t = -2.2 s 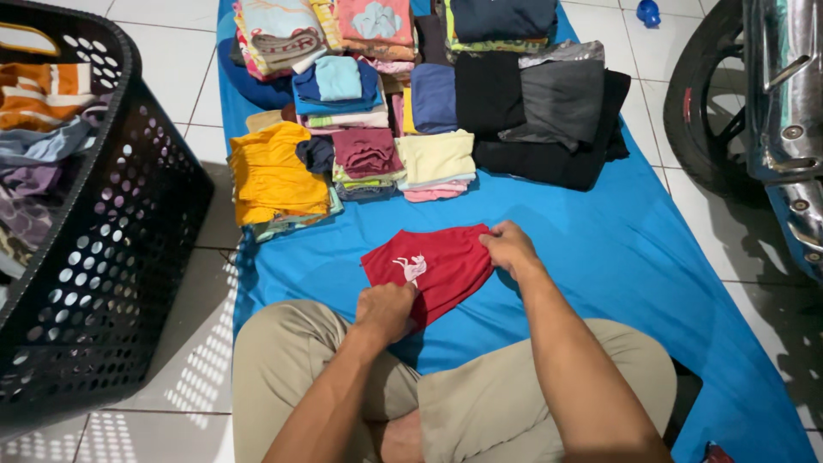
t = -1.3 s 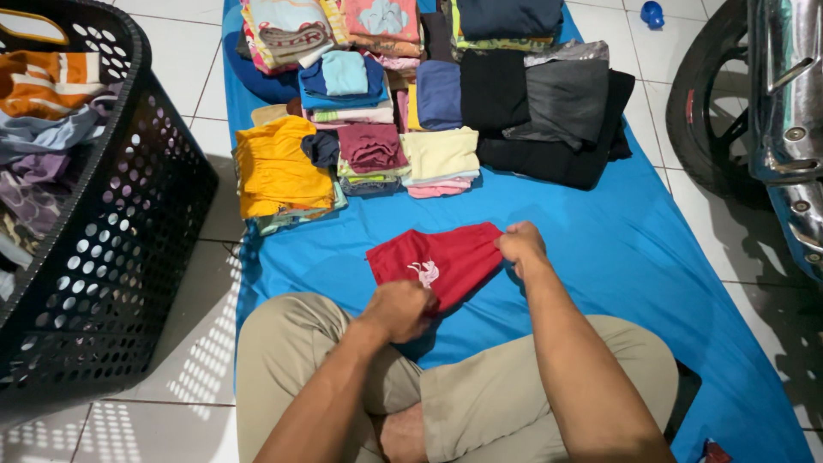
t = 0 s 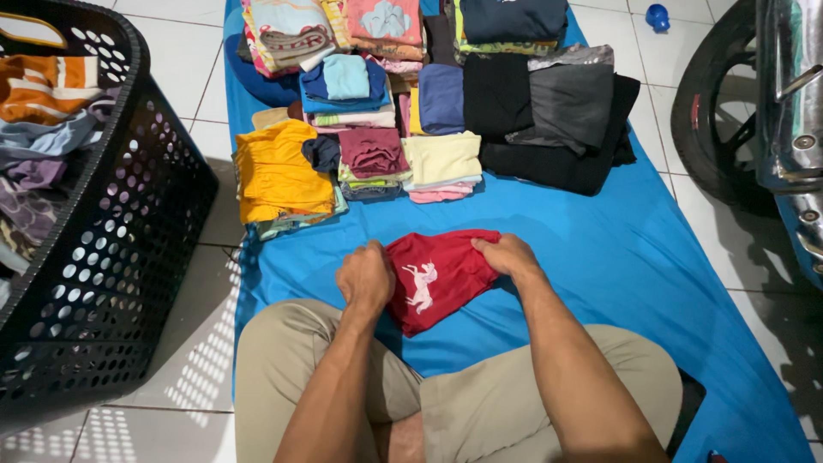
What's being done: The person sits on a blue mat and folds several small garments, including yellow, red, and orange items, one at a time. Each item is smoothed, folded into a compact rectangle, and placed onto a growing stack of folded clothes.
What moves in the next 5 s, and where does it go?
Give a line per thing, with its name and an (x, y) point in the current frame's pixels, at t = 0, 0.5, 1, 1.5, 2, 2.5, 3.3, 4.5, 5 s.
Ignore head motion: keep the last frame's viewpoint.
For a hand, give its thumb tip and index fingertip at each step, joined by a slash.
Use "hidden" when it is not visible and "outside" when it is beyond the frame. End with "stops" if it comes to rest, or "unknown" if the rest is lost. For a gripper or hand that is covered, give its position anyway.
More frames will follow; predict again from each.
red shorts with white horse print: (435, 275) (437, 265) (413, 283) (414, 280) (420, 254) (384, 242) (273, 161) (259, 167) (259, 167)
orange pants with white-striped cuffs: (45, 89) (45, 89) (45, 89) (45, 89) (45, 89) (45, 89) (45, 89) (17, 102) (103, 87)
left hand: (382, 260)/(377, 256) (442, 311)/(442, 264) (400, 242)/(415, 253) (395, 274)/(381, 252) (399, 236)/(365, 229) (354, 218)/(371, 216) (271, 199)/(242, 159) outside outside
right hand: (472, 240)/(487, 245) (470, 240)/(486, 233) (431, 242)/(426, 253) (419, 262)/(428, 254) (424, 237)/(408, 226) (406, 220)/(391, 209) (312, 208)/(316, 175) (45, 208)/(19, 160) (46, 198)/(20, 90)

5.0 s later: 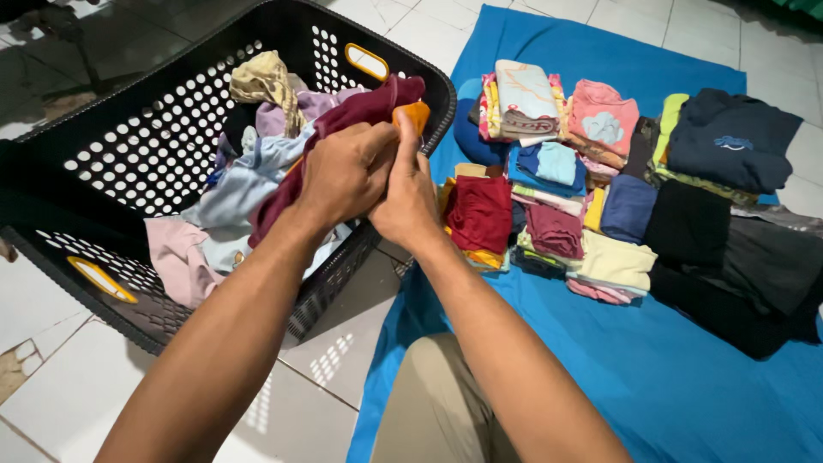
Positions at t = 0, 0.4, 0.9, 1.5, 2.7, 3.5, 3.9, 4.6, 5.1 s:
orange pants with white-striped cuffs: (409, 120) (407, 150) (376, 177) (464, 209) (527, 299) (575, 333) (558, 347) (553, 366) (558, 358)
maroon garment: (337, 131) (385, 117) (390, 130) (345, 134) (331, 171) stops
left hand: (395, 154)/(397, 139) (384, 124)/(374, 113) (379, 169)/(369, 147) (348, 155)/(325, 116) (592, 341)/(581, 334) (555, 341)/(549, 319) (548, 341)/(554, 329) (580, 348)/(573, 337) (565, 334)/(566, 325)
right hand: (370, 189)/(408, 118) (386, 198)/(409, 177) (383, 183)/(388, 158) (599, 203)/(604, 173) (578, 358)/(586, 332) (681, 352)/(679, 310) (608, 359)/(610, 349) (609, 358)/(606, 339) (596, 360)/(598, 337)

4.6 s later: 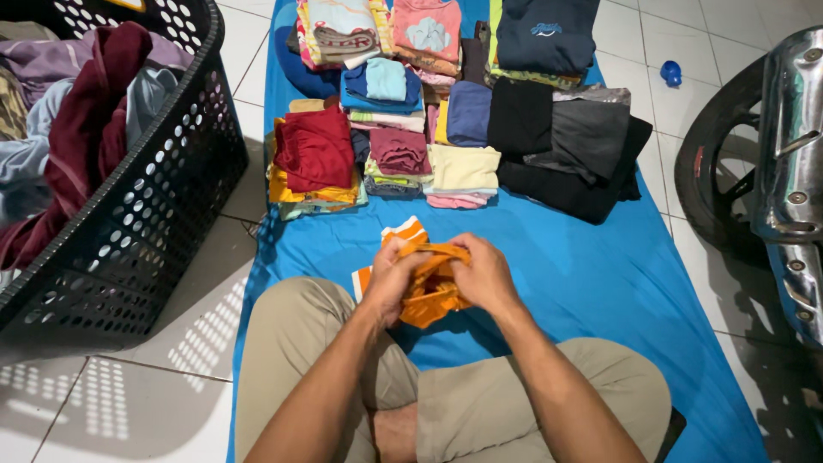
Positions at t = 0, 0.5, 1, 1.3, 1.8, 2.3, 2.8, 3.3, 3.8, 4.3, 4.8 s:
orange pants with white-striped cuffs: (426, 280) (427, 271) (426, 274) (439, 282) (429, 272) (435, 277) (424, 276) (429, 267) (449, 251) (431, 269) (428, 268)
left hand: (427, 256)/(422, 248) (415, 248)/(417, 239) (410, 250)/(418, 237) (447, 266)/(440, 246) (418, 249)/(418, 231) (423, 253)/(428, 234) (405, 233)/(429, 233) (437, 266)/(431, 236) (401, 242)/(401, 234) (442, 270)/(440, 257) (405, 246)/(411, 234)
right hand: (456, 258)/(451, 242) (445, 263)/(444, 242) (427, 265)/(427, 246) (467, 249)/(456, 226) (447, 261)/(450, 243) (459, 255)/(438, 232) (441, 244)/(459, 227) (487, 216)/(476, 214) (558, 217)/(568, 203) (441, 273)/(427, 234) (433, 272)/(426, 242)

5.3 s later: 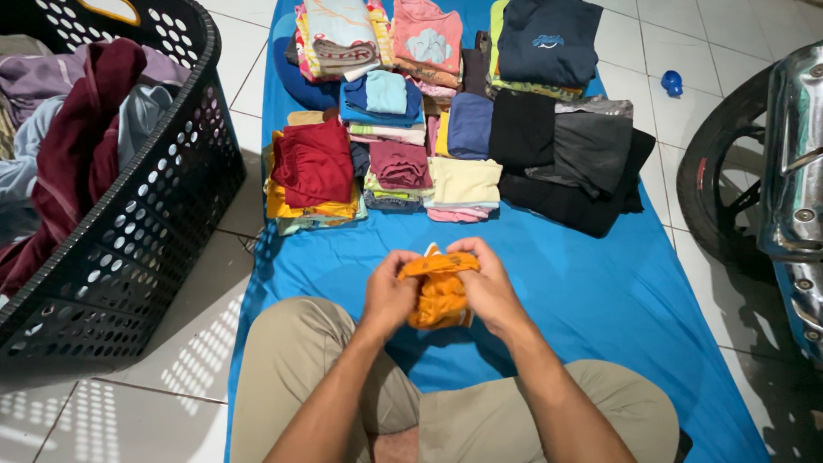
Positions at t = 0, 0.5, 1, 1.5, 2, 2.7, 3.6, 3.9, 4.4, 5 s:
orange pants with white-striped cuffs: (438, 289) (446, 290) (435, 290) (432, 290) (424, 294) (430, 291) (435, 296) (428, 294) (406, 292) (420, 272)
left hand: (424, 266)/(425, 261) (434, 284)/(435, 264) (431, 272)/(428, 258) (422, 270)/(424, 254) (405, 264)/(409, 251) (413, 267)/(423, 254) (423, 272)/(442, 268) (406, 253)/(437, 250) (369, 235)/(401, 237) (373, 238)/(401, 245)
right hand: (453, 269)/(448, 251) (466, 270)/(456, 242) (455, 271)/(450, 257) (456, 273)/(459, 243) (432, 275)/(421, 264) (450, 265)/(438, 247) (444, 259)/(442, 247) (454, 245)/(451, 243) (491, 231)/(482, 242) (499, 224)/(486, 232)

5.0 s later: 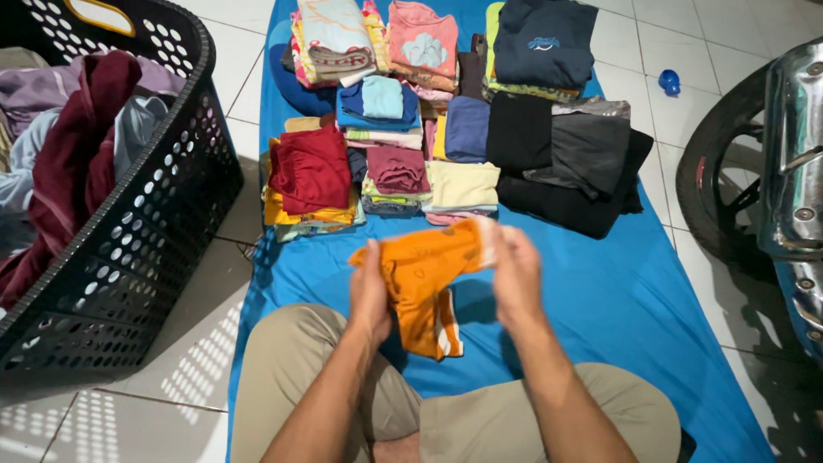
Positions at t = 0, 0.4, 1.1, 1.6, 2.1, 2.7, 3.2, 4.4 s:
orange pants with white-striped cuffs: (419, 277) (449, 266) (435, 292) (444, 292) (435, 300) (436, 306) (440, 299) (452, 258)
left hand: (372, 244)/(400, 250) (356, 242)/(369, 257) (405, 258)/(430, 261) (409, 272)/(413, 238) (406, 269)/(410, 237) (409, 271)/(408, 238) (439, 286)/(420, 271) (413, 195)/(420, 193)
right hand: (497, 227)/(484, 235) (603, 217)/(582, 222) (436, 276)/(445, 247) (479, 260)/(479, 238) (441, 278)/(440, 264) (439, 277)/(438, 267) (464, 253)/(462, 245) (533, 248)/(527, 246)

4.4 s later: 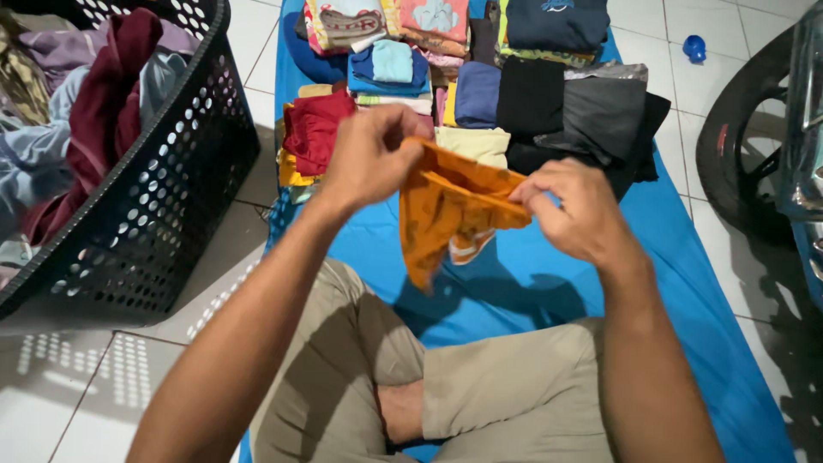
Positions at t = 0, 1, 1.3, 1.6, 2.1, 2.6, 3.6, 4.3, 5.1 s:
orange pants with white-striped cuffs: (447, 206) (444, 219) (464, 202) (479, 190) (450, 202) (449, 209) (497, 222) (524, 240) (526, 211)
left hand: (411, 144)/(418, 142) (421, 186)/(433, 156) (435, 148)/(447, 135) (444, 120)/(452, 121) (444, 132)/(457, 128) (459, 153)/(468, 159) (467, 172)/(498, 215) (517, 241)/(529, 249) (512, 209)/(465, 178)
right hand: (526, 195)/(520, 194) (535, 184)/(546, 179) (538, 165)/(539, 143) (546, 153)/(550, 144) (524, 167)/(528, 145) (486, 203)/(488, 194) (534, 175)/(532, 159) (561, 164)/(568, 153) (581, 155)/(580, 134)

